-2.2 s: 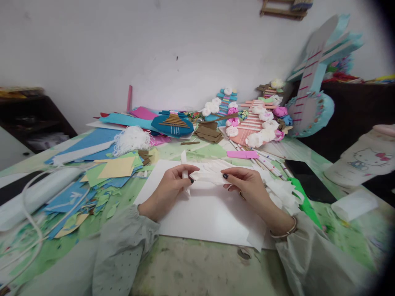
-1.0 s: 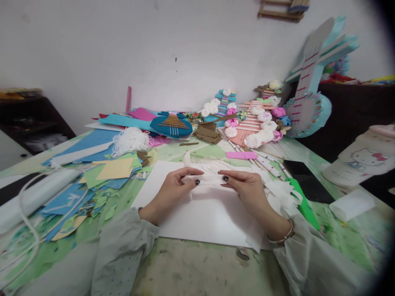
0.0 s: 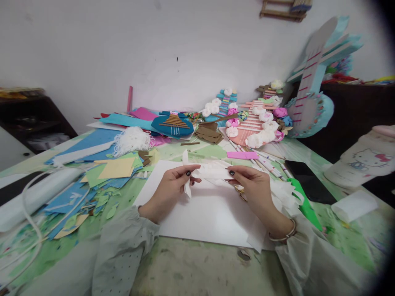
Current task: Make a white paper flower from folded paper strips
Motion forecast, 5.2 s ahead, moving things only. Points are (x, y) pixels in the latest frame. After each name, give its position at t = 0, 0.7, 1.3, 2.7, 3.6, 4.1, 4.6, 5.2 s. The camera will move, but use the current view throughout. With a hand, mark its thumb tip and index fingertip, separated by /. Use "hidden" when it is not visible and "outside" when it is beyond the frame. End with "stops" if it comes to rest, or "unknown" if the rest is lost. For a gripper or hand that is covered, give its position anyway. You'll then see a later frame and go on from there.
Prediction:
white pleated tissue paper: (212, 172) (212, 175) (213, 171) (212, 174) (211, 181) (211, 178) stops
left hand: (195, 173)/(200, 166) (199, 176)/(199, 171) (197, 175)/(196, 168) (202, 179)/(200, 173) (203, 180)/(206, 177) (199, 179)/(203, 176) (201, 181)/(202, 169) (194, 177)/(199, 171)
right hand: (231, 172)/(229, 169) (231, 174)/(230, 169) (233, 171)/(234, 168) (230, 175)/(230, 170) (226, 181)/(219, 177) (232, 183)/(224, 179) (227, 179)/(221, 172) (226, 181)/(220, 173)

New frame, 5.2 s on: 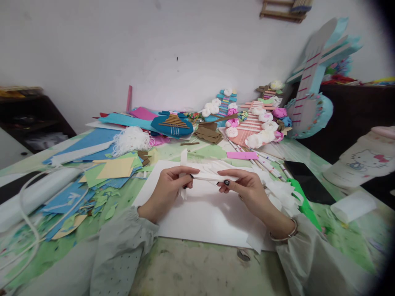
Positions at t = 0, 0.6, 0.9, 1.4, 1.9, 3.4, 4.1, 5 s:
white pleated tissue paper: (208, 177) (210, 177) (210, 176) (209, 177) (210, 179) (211, 189) (207, 186) (204, 191)
left hand: (194, 177)/(199, 171) (193, 174)/(199, 175) (194, 175)/(199, 173) (200, 175)/(200, 171) (202, 180)/(201, 174) (208, 187)/(209, 186) (200, 190)/(198, 193) (198, 185)/(201, 187)
right hand: (226, 181)/(220, 173) (225, 180)/(220, 173) (226, 179)/(222, 173) (221, 182)/(220, 173) (222, 179)/(219, 174) (215, 185)/(216, 188) (217, 189)/(213, 183) (213, 194)/(208, 197)

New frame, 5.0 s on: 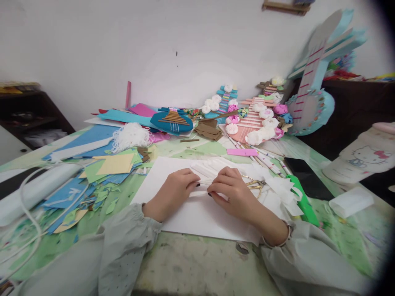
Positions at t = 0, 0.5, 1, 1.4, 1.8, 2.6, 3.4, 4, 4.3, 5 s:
left hand: (198, 181)/(201, 183) (202, 188)/(207, 190) (194, 197)/(195, 191) (190, 195)/(191, 191) (187, 193)/(193, 187) (193, 191)/(197, 197) (188, 194)/(193, 192) (194, 197)/(192, 194) (192, 195)/(193, 195) (198, 192)/(200, 193)
right hand: (212, 189)/(208, 193) (216, 192)/(209, 193) (215, 190)/(208, 191) (219, 190)/(213, 186) (220, 191)/(212, 189) (221, 189)/(213, 188) (223, 190)/(217, 193) (224, 191)/(215, 188) (223, 193)/(213, 184) (215, 194)/(208, 184)

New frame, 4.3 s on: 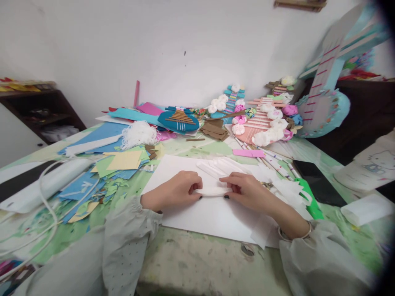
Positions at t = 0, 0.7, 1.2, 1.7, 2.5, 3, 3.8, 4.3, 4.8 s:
white pleated tissue paper: (214, 191) (213, 190) (214, 188) (213, 189) (211, 187) (217, 183) (213, 190) (211, 192) (207, 191)
left hand: (197, 194)/(199, 193) (203, 191)/(205, 192) (211, 193)/(210, 179) (214, 188)/(213, 201) (212, 193)/(212, 191) (209, 184)/(214, 189) (207, 189)/(204, 195) (203, 190)/(204, 193) (207, 190)/(209, 195)
right hand: (229, 193)/(219, 183) (221, 194)/(213, 183) (224, 188)/(222, 187) (223, 189)/(215, 187) (221, 189)/(210, 185) (221, 189)/(217, 172) (220, 193)/(213, 188) (222, 193)/(216, 195) (211, 196)/(202, 191)

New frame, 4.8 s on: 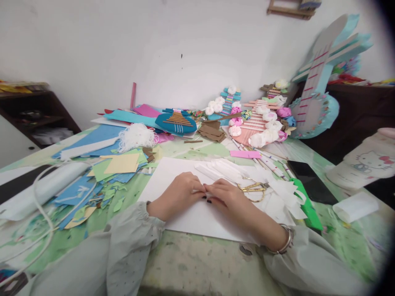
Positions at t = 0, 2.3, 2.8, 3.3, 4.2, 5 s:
white pleated tissue paper: (206, 192) hidden hidden hidden (214, 178) (199, 165)
piece of white string: hidden hidden hidden (132, 107) (224, 184) (216, 178)
right hand: (210, 197)/(201, 192) (56, 143)/(55, 143) unknown

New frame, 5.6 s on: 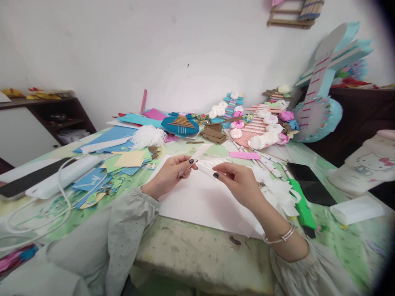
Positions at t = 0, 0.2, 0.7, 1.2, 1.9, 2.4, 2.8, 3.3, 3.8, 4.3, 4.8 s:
white pleated tissue paper: (194, 159) (194, 160) (194, 160) (195, 161) (198, 164) (198, 164) (198, 165) (210, 200) (203, 170) (205, 172) (212, 192)
piece of white string: (206, 169) (206, 168) (216, 166) (228, 162) (209, 170) (207, 174) (208, 177) (211, 188) (203, 180) (205, 180) (216, 185)
left hand: (197, 162)/(196, 164) (197, 163)/(197, 165) (196, 163)/(196, 167) (196, 163)/(196, 167) (199, 169)/(200, 170) (199, 168)/(200, 170) (199, 168)/(200, 171) (210, 200)/(210, 206) (205, 172)/(204, 175) (204, 174)/(207, 178) (209, 193)/(209, 197)
right hand: (218, 174)/(214, 173) (218, 173)/(216, 176) (232, 169)/(232, 167) (246, 166)/(245, 169) (218, 173)/(215, 172) (217, 181)/(217, 184) (218, 184)/(220, 188) (217, 181)/(217, 185) (212, 186)/(203, 190) (212, 180)/(210, 183) (224, 181)/(220, 184)

